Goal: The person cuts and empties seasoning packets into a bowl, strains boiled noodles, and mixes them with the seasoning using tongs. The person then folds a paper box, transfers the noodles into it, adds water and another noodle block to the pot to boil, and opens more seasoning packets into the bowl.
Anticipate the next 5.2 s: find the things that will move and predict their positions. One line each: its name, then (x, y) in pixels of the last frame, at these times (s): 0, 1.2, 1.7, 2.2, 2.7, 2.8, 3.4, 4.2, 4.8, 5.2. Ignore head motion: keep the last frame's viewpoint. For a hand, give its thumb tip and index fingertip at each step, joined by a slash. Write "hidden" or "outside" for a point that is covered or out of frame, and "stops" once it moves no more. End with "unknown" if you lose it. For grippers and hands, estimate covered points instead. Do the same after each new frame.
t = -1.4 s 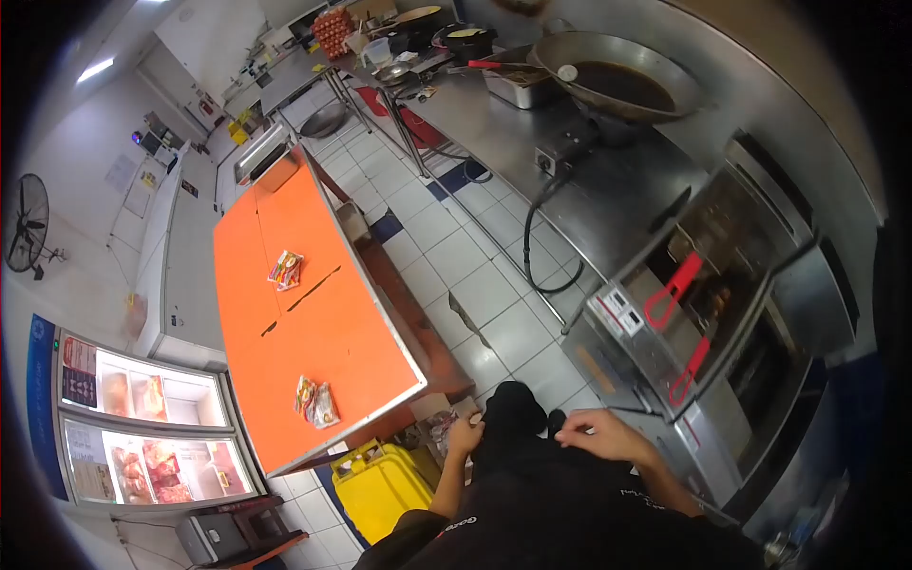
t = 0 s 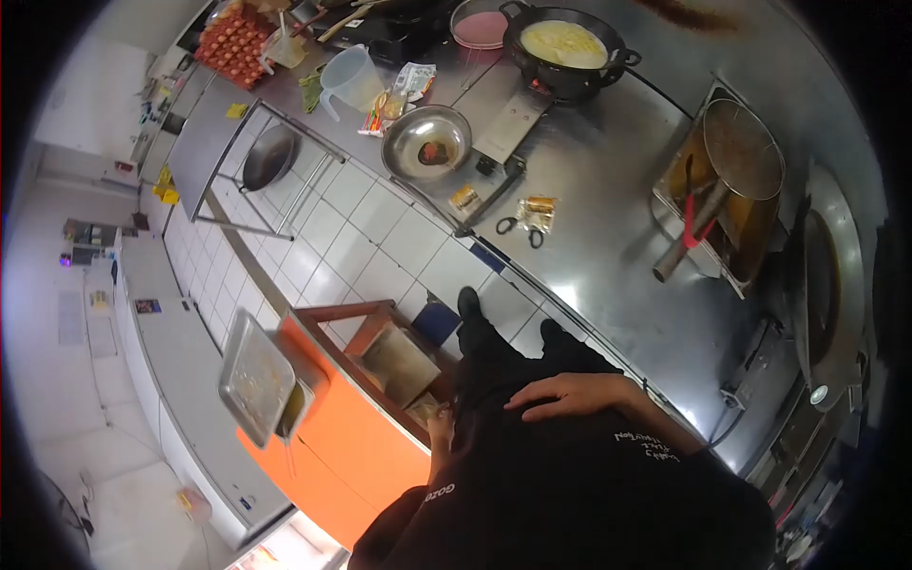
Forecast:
black-handled scissors: (522, 228) (522, 228) (522, 228) (522, 228) (522, 228) (516, 227) (543, 237) (467, 204) (392, 177) (400, 174)
silver foil seasoning packet: (536, 221) (536, 221) (536, 221) (536, 221) (536, 221) (541, 220) (538, 222) (440, 171) (413, 120) (418, 126)
clear and orange sachet: (539, 207) (539, 207) (543, 206) (563, 207) (547, 184) stops
left hand: (446, 403)/(445, 397) (383, 166)/(393, 173) (386, 157)/(387, 164) (373, 142)/(374, 148) (365, 147)/(366, 151) (365, 150)/(366, 154) (377, 157)/(377, 158) (431, 151)/(438, 155) (403, 116)/(411, 111) (403, 122)/(411, 118)
right hand: (529, 425)/(510, 414) (424, 254)/(421, 243) (531, 216)/(562, 212) (561, 217)/(566, 220) (548, 201)/(562, 209) (527, 215)/(557, 224) (534, 219)/(551, 236) (431, 153)/(437, 157) (385, 156)/(374, 159) (376, 170)/(387, 154)

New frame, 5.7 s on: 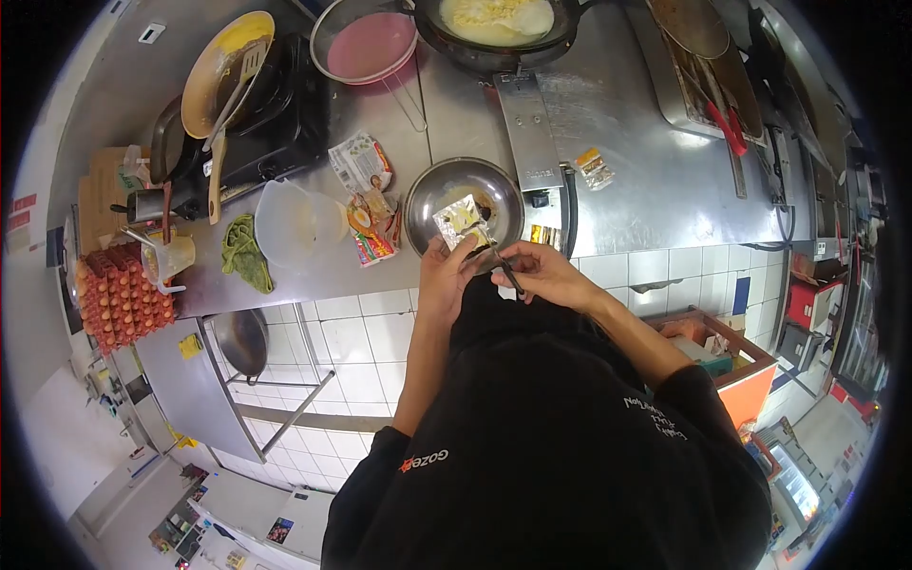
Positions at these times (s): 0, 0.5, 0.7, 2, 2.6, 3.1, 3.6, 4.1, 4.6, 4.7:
black-handled scissors: (509, 274) (512, 268) (513, 266) (488, 240) (482, 233) (544, 238) (619, 211) stops
left hand: (470, 239)/(465, 225) (475, 237)/(465, 227) (478, 236)/(467, 229) (461, 230)/(455, 223) (461, 235)/(454, 225) (449, 224)/(441, 219) (444, 220)/(447, 219) (449, 222)/(451, 221) (435, 222)/(434, 218) (442, 219)/(441, 214)
right hand: (496, 281)/(496, 265) (506, 274)/(504, 266) (504, 274)/(507, 268) (477, 251)/(490, 246) (469, 240)/(482, 238) (528, 245)/(540, 237) (613, 213)/(624, 211) (477, 216)/(481, 218) (484, 207)/(485, 199) (474, 215)/(476, 208)

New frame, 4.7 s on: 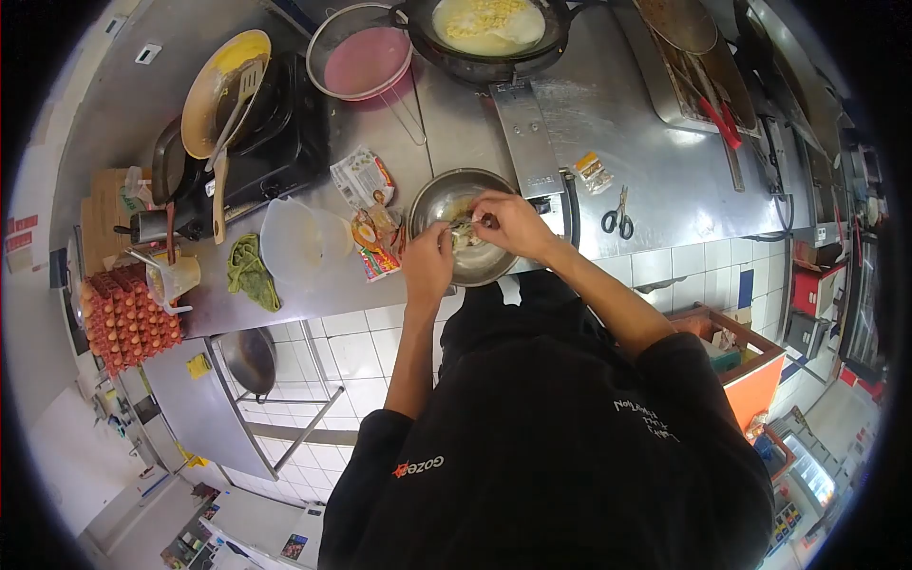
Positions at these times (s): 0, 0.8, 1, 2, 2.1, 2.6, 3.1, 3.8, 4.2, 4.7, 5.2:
silver foil seasoning packet: (462, 228) (463, 225) (463, 224) (494, 191) (519, 175) (596, 174) stops
silver foil seasoning packet: hidden hidden hidden hidden hidden (380, 222) (380, 222) (436, 175) (478, 246) (484, 256) (470, 237)
left hand: (446, 231)/(445, 226) (445, 235)/(434, 202) (452, 234)/(437, 199) (446, 268)/(419, 247) (433, 275)/(409, 262) (396, 249)/(358, 265) (395, 256)/(360, 264) (399, 267)/(358, 268) (489, 254)/(479, 239) (478, 231)/(478, 233) (442, 215)/(434, 218)
right hand: (478, 225)/(479, 218) (482, 220)/(481, 205) (485, 221)/(484, 206) (509, 197)/(513, 180) (542, 188)/(543, 177) (611, 182)/(613, 179) (477, 189)/(472, 170) (451, 177)/(442, 168) (490, 235)/(488, 229) (488, 237)/(491, 233) (498, 236)/(500, 235)

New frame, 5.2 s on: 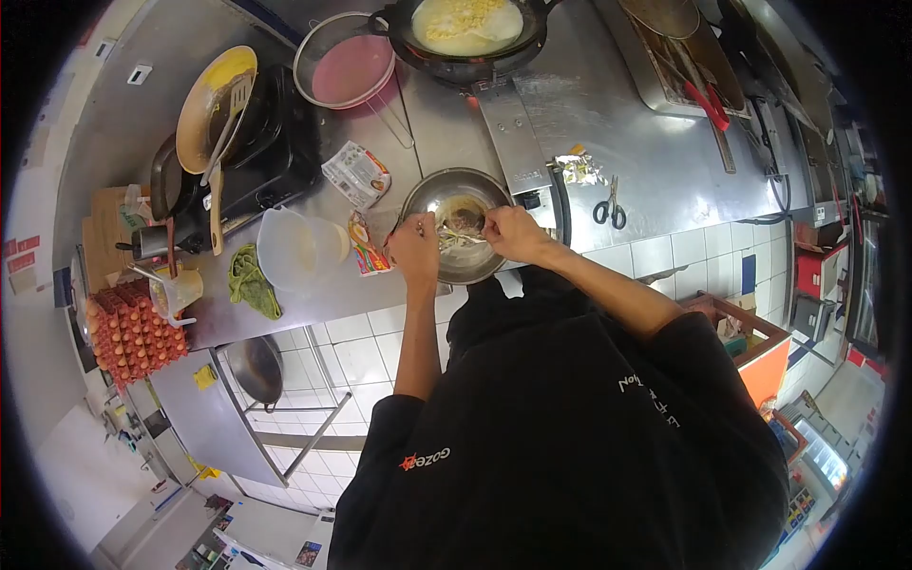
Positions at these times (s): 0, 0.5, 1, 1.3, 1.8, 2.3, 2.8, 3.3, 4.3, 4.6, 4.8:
silver foil seasoning packet: (460, 235) (467, 231) (462, 235) (460, 232) (458, 230) (456, 227) (448, 227) (371, 224) hidden hidden hidden
colorful noodle wrapper: (370, 247) (370, 247) (370, 247) (370, 247) (370, 247) (370, 247) (370, 247) (364, 249) (368, 262) (394, 280) (484, 288)
white printed noodle wrapper: (356, 175) (356, 175) (356, 175) (356, 175) (356, 175) (356, 175) (356, 175) (356, 175) (373, 189) (400, 253) (487, 254)
left hand: (431, 215)/(425, 218) (429, 214)/(421, 217) (455, 221)/(443, 218) (452, 227)/(448, 212) (444, 232)/(440, 212) (448, 227)/(442, 212) (449, 233)/(433, 221) (387, 248)/(346, 261) (379, 277)/(366, 262) (405, 298)/(394, 281) (482, 300)/(477, 279)
right hand: (488, 232)/(490, 232) (493, 218)/(498, 216) (480, 229)/(482, 227) (478, 229)/(479, 221) (470, 220)/(470, 212) (470, 214)/(470, 209) (464, 214)/(465, 208) (384, 218)/(384, 207) (380, 201)/(379, 182) (401, 280)/(403, 265) (479, 292)/(478, 280)

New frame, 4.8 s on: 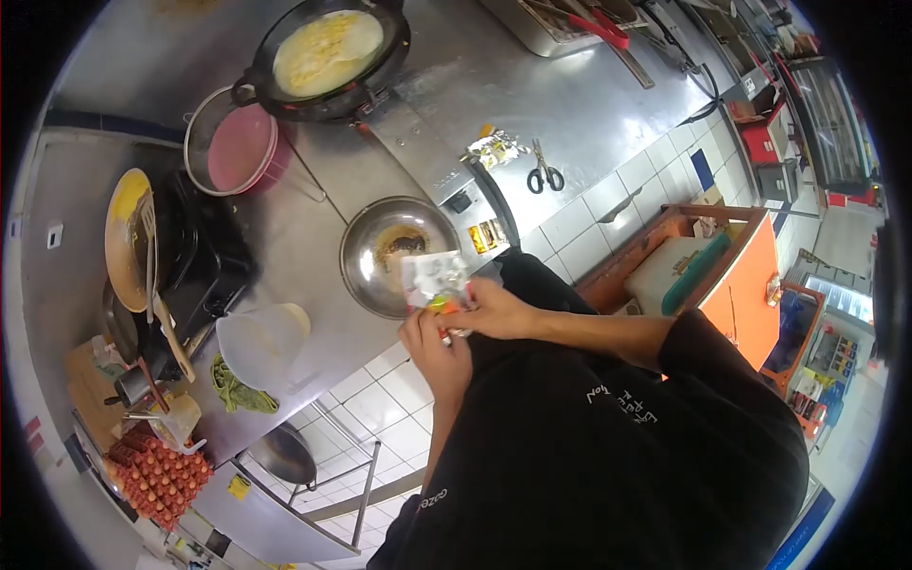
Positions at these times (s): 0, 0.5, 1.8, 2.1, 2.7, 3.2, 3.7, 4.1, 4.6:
colorful noodle wrapper: (446, 313) (541, 165) (646, 169) (742, 179) (779, 172) (736, 223) hidden hidden hidden
white printed noodle wrapper: (435, 279) (536, 140) (654, 147) (749, 176) (784, 183) (738, 226) hidden hidden hidden
small yellow and brown sachet: (486, 235) (491, 228) (638, 139) (738, 155) hidden hidden hidden hidden hidden
red-handled fryer basket with nuggets: hidden hidden hidden hidden (723, 29) (723, 29) (723, 29) (726, 24) (748, 22)
left hand: (450, 326)/(435, 309) (513, 251)/(500, 231) (658, 172)/(659, 167) (743, 177)/(743, 172) (793, 172)/(796, 169) (752, 136)/(750, 133) (763, 121)/(757, 115) (747, 123)/(740, 123) (740, 168)/(734, 169)
right hand: (442, 322)/(437, 307) (547, 166)/(547, 165) (649, 160)/(643, 157) (747, 176)/(740, 174) (784, 175)/(780, 175) (735, 211)/(732, 225) (770, 157)/(765, 159) (761, 70)/(757, 70) (774, 77)/(768, 75)

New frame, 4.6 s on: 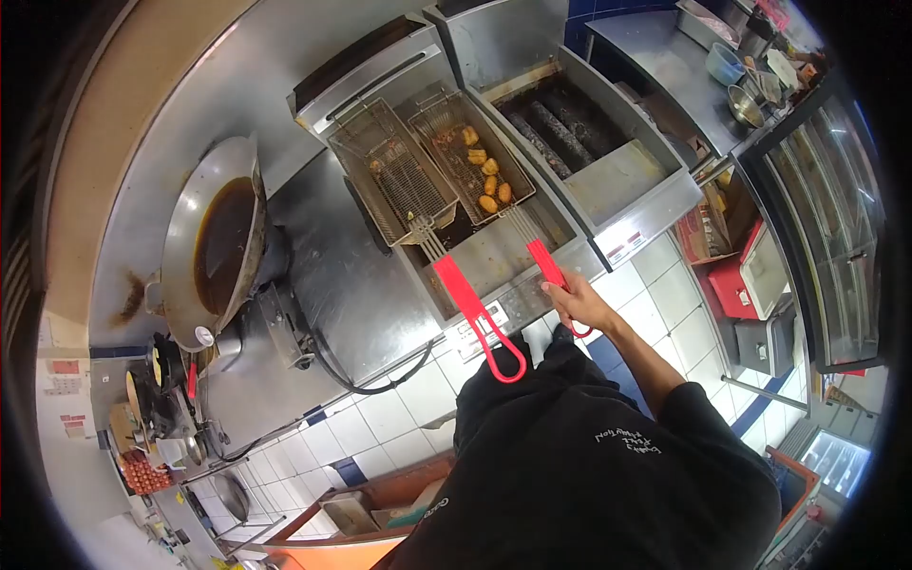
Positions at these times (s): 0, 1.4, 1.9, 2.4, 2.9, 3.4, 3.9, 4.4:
red-handled fryer basket with nuggets: (473, 160) (484, 180) stops
sliding glass door of food warmer: hidden (855, 296) (855, 296) (852, 289) (844, 242) (842, 251) (840, 260) (847, 276)
left hand: (462, 449)/(460, 446) (740, 318)/(739, 273) (834, 291)/(833, 263) (852, 301)/(860, 287) (865, 300)/(876, 291) unknown
right hand: (546, 286)/(541, 281) (748, 302)/(718, 282) (852, 333)/(862, 339) unknown

